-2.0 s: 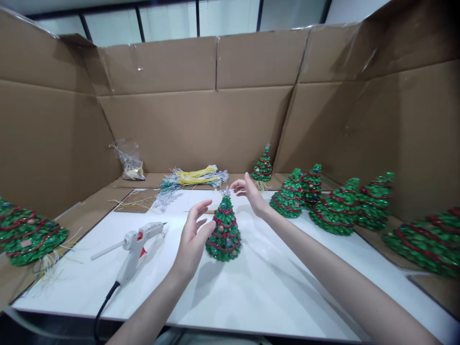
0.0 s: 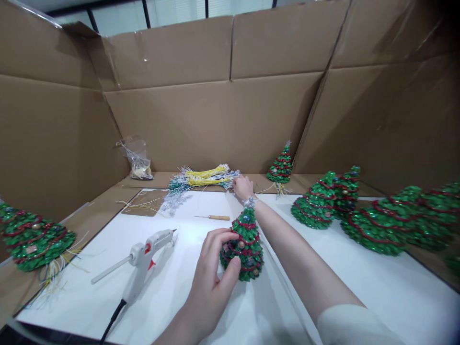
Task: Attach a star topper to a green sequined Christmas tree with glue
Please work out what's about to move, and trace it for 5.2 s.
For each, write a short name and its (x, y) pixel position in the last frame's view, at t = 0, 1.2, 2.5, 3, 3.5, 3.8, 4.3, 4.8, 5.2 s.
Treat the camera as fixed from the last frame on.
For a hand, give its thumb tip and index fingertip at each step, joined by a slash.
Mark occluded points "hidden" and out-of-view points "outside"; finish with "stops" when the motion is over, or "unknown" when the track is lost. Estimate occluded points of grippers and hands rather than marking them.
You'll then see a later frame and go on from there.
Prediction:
left hand: (236, 256)/(241, 241) (238, 258)/(241, 241) (246, 265)/(241, 233) (246, 265)/(241, 233) (240, 254)/(238, 232) (224, 215)/(232, 209) (237, 188)/(234, 184) (237, 195)/(233, 191) (235, 195)/(231, 191)
right hand: (235, 183)/(234, 184) (237, 183)/(235, 185) (235, 186)/(236, 190) (229, 184)/(231, 183) (229, 183)/(231, 182) (234, 189)/(236, 187) (236, 192)/(238, 189) (241, 194)/(243, 191) (256, 193)/(257, 198)

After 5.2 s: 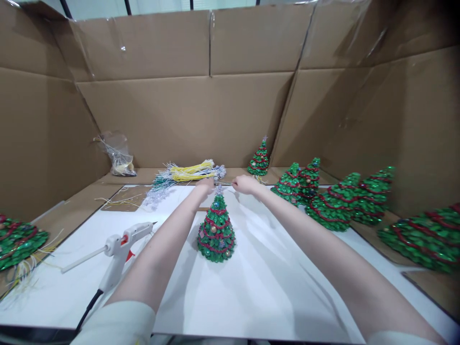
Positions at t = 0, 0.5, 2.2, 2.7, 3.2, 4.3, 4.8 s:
green and white LED wire: (227, 184) (239, 184) hidden hidden (308, 146) (231, 194) (233, 190)
right hand: (234, 185)/(235, 190) (255, 190)/(260, 197) unknown

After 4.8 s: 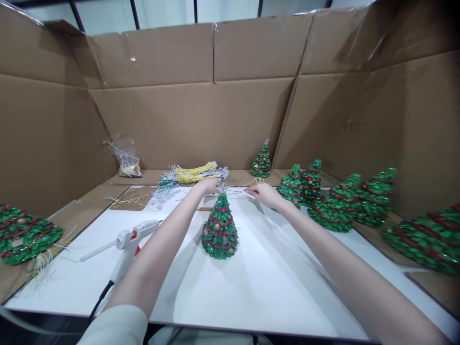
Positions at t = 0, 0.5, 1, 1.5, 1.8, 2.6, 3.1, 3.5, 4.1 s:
green sequined Christmas tree with star: (220, 228) (220, 228) (220, 228) (220, 228) (220, 228) (220, 228) (220, 228) (221, 229) (246, 229)
green and white LED wire: (236, 191) (237, 187) (243, 181) (248, 167) (246, 157) (205, 160) (204, 179) (196, 174) (188, 170)
left hand: (226, 186)/(224, 186) (230, 187)/(227, 187) (238, 184)/(236, 188) (237, 166)/(237, 168) (229, 157)/(230, 162) (200, 174)/(204, 178) (196, 195)/(201, 197) (186, 194)/(192, 194) (180, 193)/(186, 194)
right hand: (248, 191)/(245, 193) (247, 187)/(248, 189) (248, 177)/(250, 182) (262, 166)/(266, 172) (270, 158)/(265, 161) (221, 226)/(219, 217) (221, 247)/(219, 220) (221, 248)/(220, 222) (245, 246)/(256, 225)

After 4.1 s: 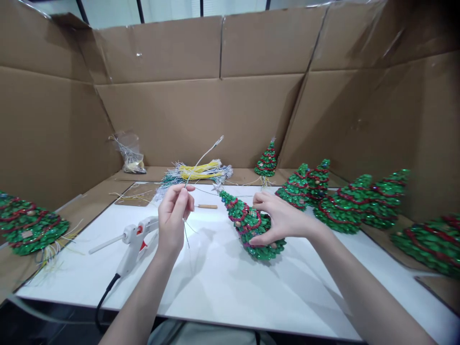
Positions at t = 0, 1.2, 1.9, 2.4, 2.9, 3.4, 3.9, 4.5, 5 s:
green sequined Christmas tree with star: (252, 227) (243, 229) stops
white hot glue gun: (137, 236) (137, 236) (137, 236) (137, 236) (137, 236) (138, 235) (155, 203) (175, 173) (168, 189)
green and white LED wire: (195, 166) (182, 164) (134, 185) (195, 189) (240, 163) (240, 167) (239, 169) stops
left hand: (187, 189)/(193, 190) (179, 189)/(182, 190) (147, 181)/(171, 197) (175, 179)/(196, 180) (161, 275)/(152, 289) (141, 252)/(128, 260) (158, 216)/(151, 216) (180, 185)/(172, 183) (171, 200)/(163, 201)
right hand: (251, 244)/(262, 224) (253, 249)/(248, 221) (201, 240)/(200, 226) (228, 206)/(233, 225) (255, 184)/(258, 204) stops

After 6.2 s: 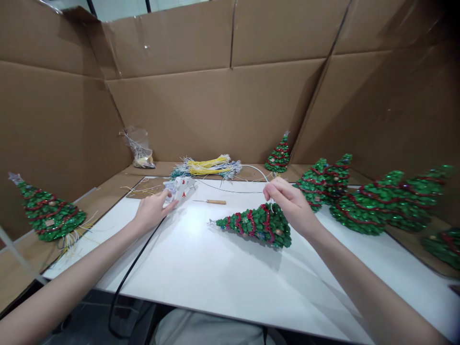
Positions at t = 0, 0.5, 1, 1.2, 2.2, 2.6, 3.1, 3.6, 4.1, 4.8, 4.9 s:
green and white LED wire: (254, 168) (235, 201) (222, 219) (212, 219) (211, 220) hidden hidden hidden hidden hidden hidden
left hand: (177, 200)/(172, 197) (216, 220)/(224, 204) (209, 208)/(213, 213) (209, 212)/(209, 215) (210, 216)/(211, 218) (215, 218)/(213, 221) (218, 219)/(216, 221) stops
right hand: (267, 185)/(269, 202) (247, 210)/(253, 223) (256, 204)/(252, 205) (265, 203)/(260, 202) (274, 201)/(263, 196) (271, 199)/(261, 196) (236, 219)/(236, 209) (237, 222)/(238, 215) stops

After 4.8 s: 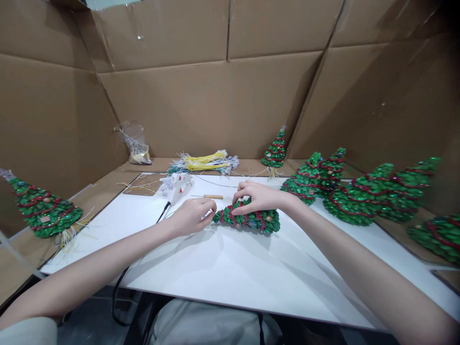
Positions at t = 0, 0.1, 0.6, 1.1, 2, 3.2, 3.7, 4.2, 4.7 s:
green and white LED wire: hidden hidden hidden (147, 252) (154, 257) (163, 256) (165, 256) (161, 252) (167, 254)
left hand: (212, 214)/(214, 215) (211, 213)/(213, 217) (213, 213)/(216, 216) (207, 214)/(209, 212) (211, 210)/(210, 215) (203, 217)/(205, 218) (211, 216)/(212, 217) stops

